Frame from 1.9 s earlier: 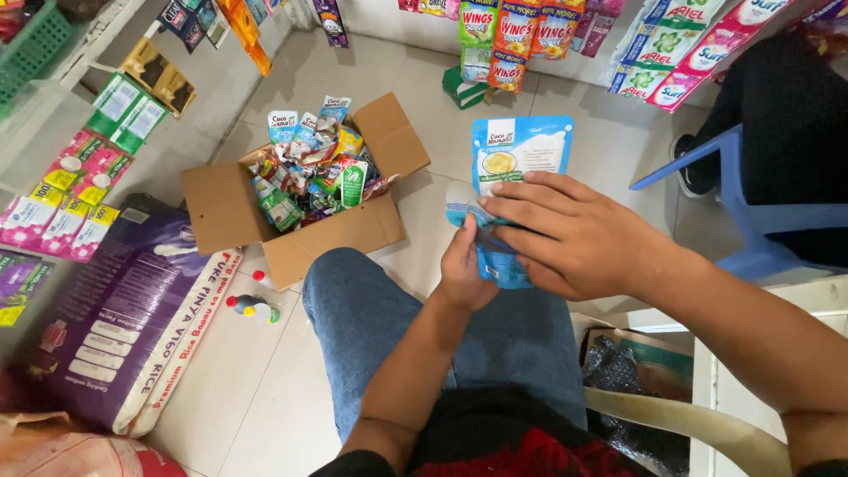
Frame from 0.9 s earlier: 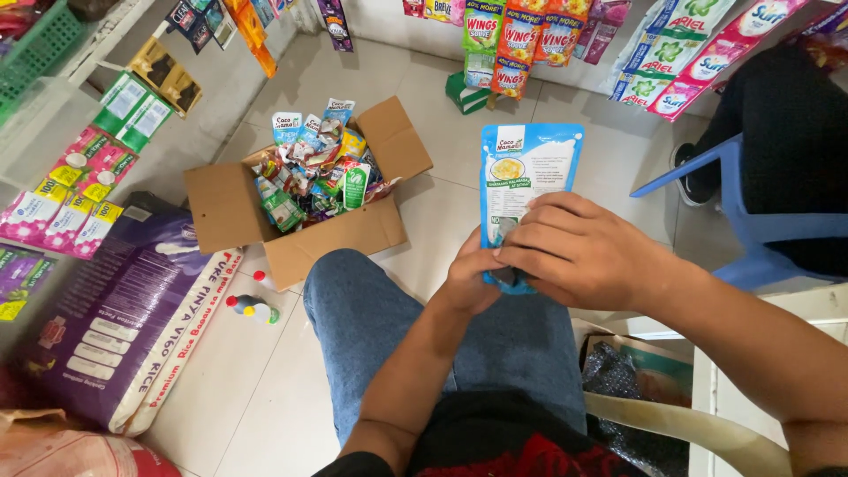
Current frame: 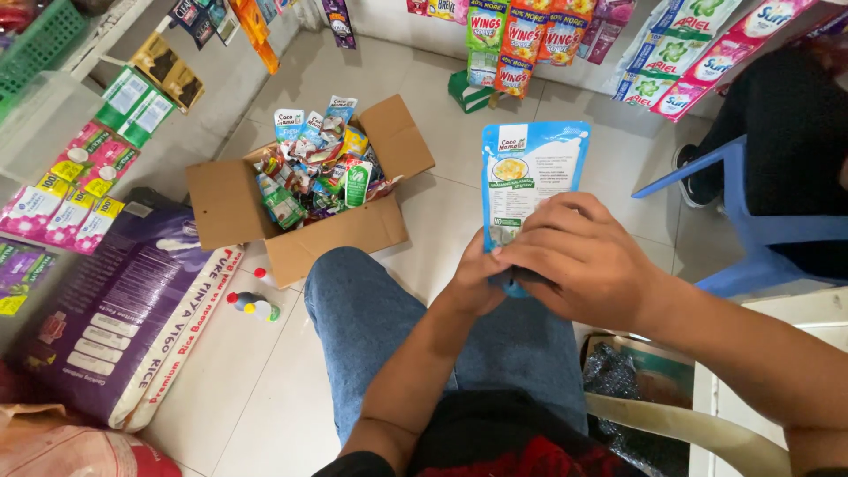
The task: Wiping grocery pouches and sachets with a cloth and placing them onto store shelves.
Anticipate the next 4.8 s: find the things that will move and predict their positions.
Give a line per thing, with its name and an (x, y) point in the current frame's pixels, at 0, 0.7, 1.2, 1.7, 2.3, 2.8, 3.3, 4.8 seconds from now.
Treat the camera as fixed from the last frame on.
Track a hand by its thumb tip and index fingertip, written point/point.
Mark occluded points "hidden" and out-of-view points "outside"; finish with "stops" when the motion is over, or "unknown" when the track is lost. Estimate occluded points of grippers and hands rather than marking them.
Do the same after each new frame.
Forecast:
blue Coco Mama coconut cream pouch: (531, 205) (489, 191) (500, 196) (489, 196) (490, 196) (510, 198) (510, 202) (505, 208)
grey and teal cloth: (519, 269) (508, 225) (515, 229) (507, 230) (508, 236) (507, 237) (485, 256) (479, 256)
left hand: (508, 253)/(515, 223) (490, 239)/(507, 188) (500, 248)/(516, 192) (491, 244)/(507, 191) (492, 249)/(506, 193) (476, 226)/(493, 190) (480, 221)/(519, 193) (475, 212)/(519, 211)
right hand: (501, 259)/(496, 253) (482, 396)/(476, 391) (480, 397)/(467, 398) (476, 400)/(474, 406) (501, 397)/(489, 402) (501, 254)/(487, 231) (474, 299)/(465, 258) (469, 302)/(463, 258)

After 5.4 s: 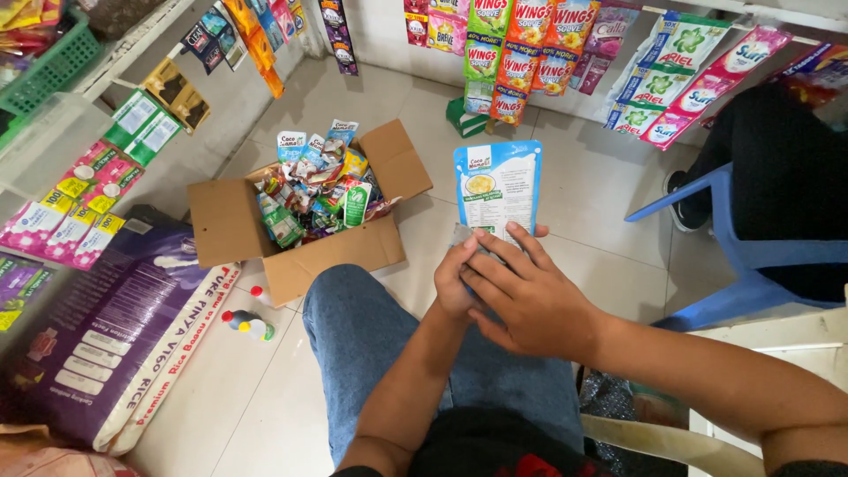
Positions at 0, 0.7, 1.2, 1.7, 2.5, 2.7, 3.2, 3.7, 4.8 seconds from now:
left hand: (471, 222)/(520, 212) (468, 219)/(509, 220) (467, 221)/(504, 223) (454, 213)/(497, 216) stops

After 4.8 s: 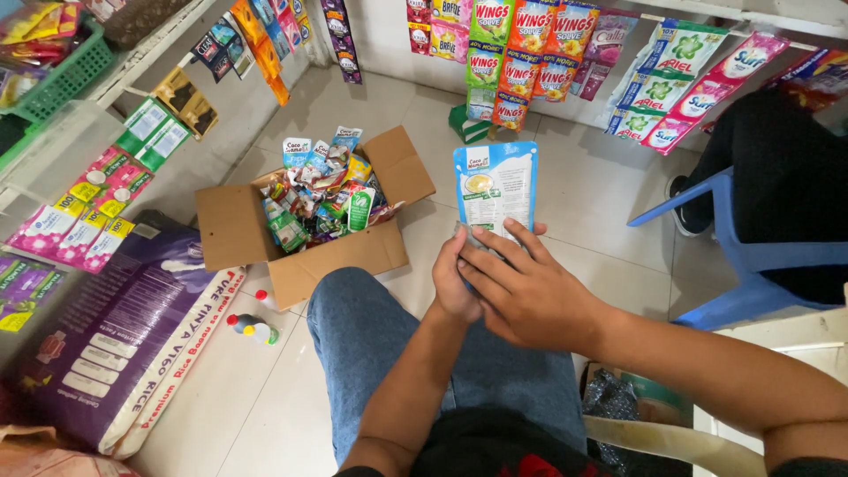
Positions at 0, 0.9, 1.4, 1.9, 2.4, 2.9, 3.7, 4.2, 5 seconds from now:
blue Coco Mama coconut cream pouch: (496, 220) (528, 239) (515, 232) (507, 228) (504, 226) (495, 228) (503, 234) (521, 245) (555, 270)
grey and teal cloth: (474, 257) (531, 247) (498, 277) (505, 248) (558, 196) (558, 246) (540, 233) (587, 169) (588, 220)
left hand: (451, 213)/(501, 213) (477, 233)/(526, 230) (455, 233)/(504, 214) (456, 243)/(488, 210) (494, 249)/(496, 210) (479, 246)/(481, 211) (489, 255)/(498, 215) (507, 277)/(523, 225) (532, 306)/(553, 266)
right hand: (480, 300)/(459, 261) (553, 254)/(525, 238) (516, 296)/(507, 270) (526, 267)/(511, 247) (548, 215)/(563, 182) (538, 246)/(542, 241) (547, 246)/(553, 231) (589, 206)/(584, 181) (595, 253)/(587, 219)

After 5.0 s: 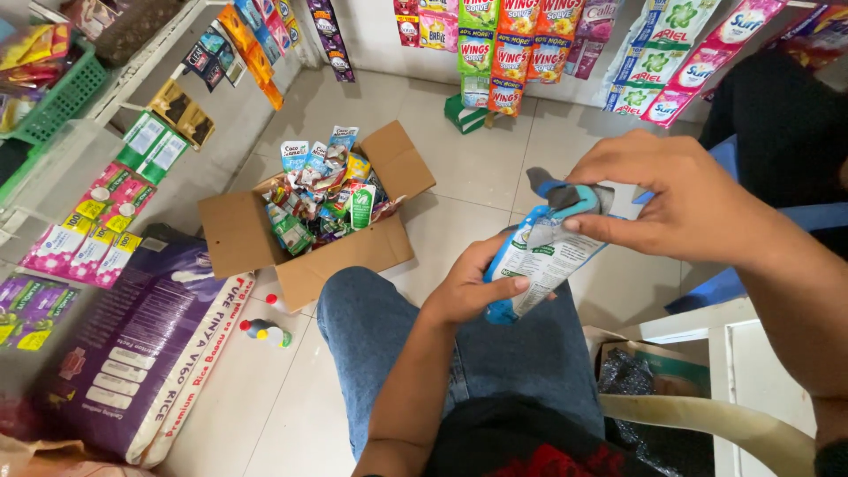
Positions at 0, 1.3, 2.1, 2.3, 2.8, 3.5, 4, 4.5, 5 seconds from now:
blue Coco Mama coconut cream pouch: (546, 252) (512, 246) (522, 248) (523, 253) (495, 216) (471, 204) (475, 205) (447, 213) outside
grey and teal cloth: (572, 199) (594, 192) (624, 168) (586, 198) (479, 238) (473, 262) (475, 262) (445, 290) outside
left hand: (524, 290)/(544, 248) (497, 280)/(515, 234) (500, 283)/(520, 236) (502, 288)/(521, 245) (447, 219)/(484, 201) (423, 205)/(474, 186) (425, 205)/(484, 185) (401, 224)/(427, 202) outside
right hand: (582, 232)/(571, 197) (600, 216)/(601, 199) (618, 196)/(615, 177) (589, 222)/(583, 205) (501, 267)/(481, 230) (490, 285)/(483, 279) (485, 291)/(481, 286) (468, 313)/(457, 300) outside

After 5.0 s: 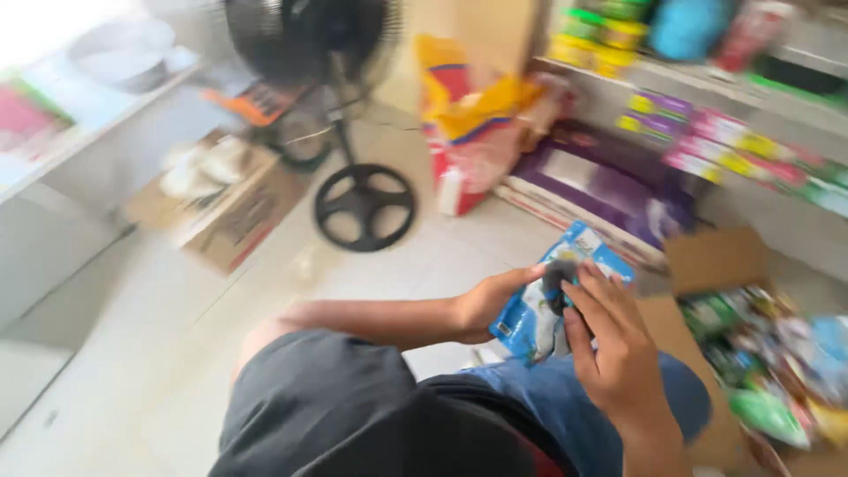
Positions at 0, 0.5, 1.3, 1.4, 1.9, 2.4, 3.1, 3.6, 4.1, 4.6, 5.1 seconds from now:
blue Coco Mama coconut cream pouch: (559, 294) (545, 301) outside outside outside outside (722, 445) outside outside (780, 476) (750, 455)
grey and teal cloth: (558, 294) (514, 334) outside outside outside outside outside outside outside outside outside
left hand: (540, 270)/(572, 283) (525, 319)/(548, 291) (745, 469)/outside (750, 456)/outside outside outside (723, 471)/(720, 433) outside/(754, 463) (744, 468)/(758, 471) outside/(745, 451) outside/(734, 428)
right hand: (572, 319)/(570, 290) (521, 355)/(531, 312) outside outside outside outside outside outside outside outside outside

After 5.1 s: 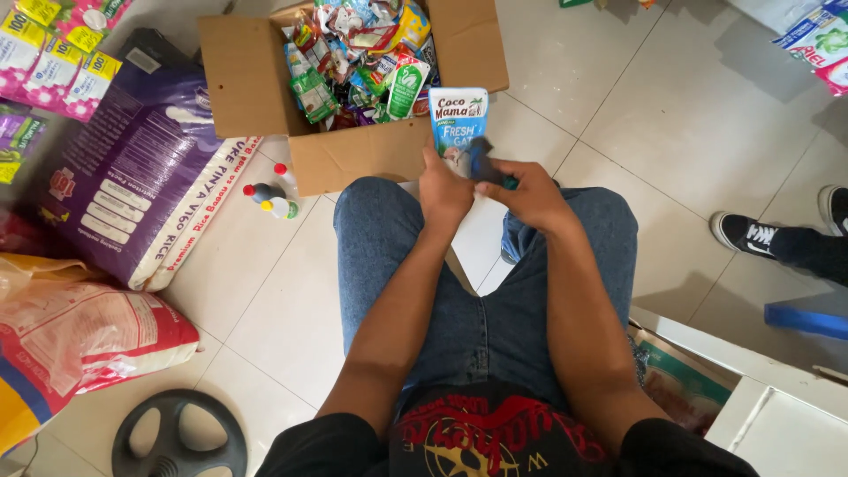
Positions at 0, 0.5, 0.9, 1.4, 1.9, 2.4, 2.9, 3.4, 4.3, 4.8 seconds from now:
blue Coco Mama coconut cream pouch: (458, 135) (456, 140) (456, 135) (453, 133) (450, 133) (450, 135) (447, 130) (446, 128) (351, 92) outside
grey and teal cloth: (482, 163) (477, 174) (479, 170) (480, 169) (478, 172) (480, 174) (490, 161) (487, 160) (429, 114) outside
left hand: (485, 175)/(435, 137) (464, 160)/(435, 139) (471, 156)/(429, 131) (472, 157)/(422, 130) (473, 158)/(421, 131) (474, 157)/(422, 131) (471, 166)/(415, 139) (471, 168)/(412, 134) (387, 111)/(342, 99) outside
right hand: (478, 190)/(480, 172) (475, 196)/(478, 181) (469, 195)/(480, 178) (465, 193)/(485, 179) (466, 194)/(489, 182) (467, 194)/(494, 186) (481, 175)/(486, 174) (480, 180)/(485, 176) (431, 127)/(431, 116) outside

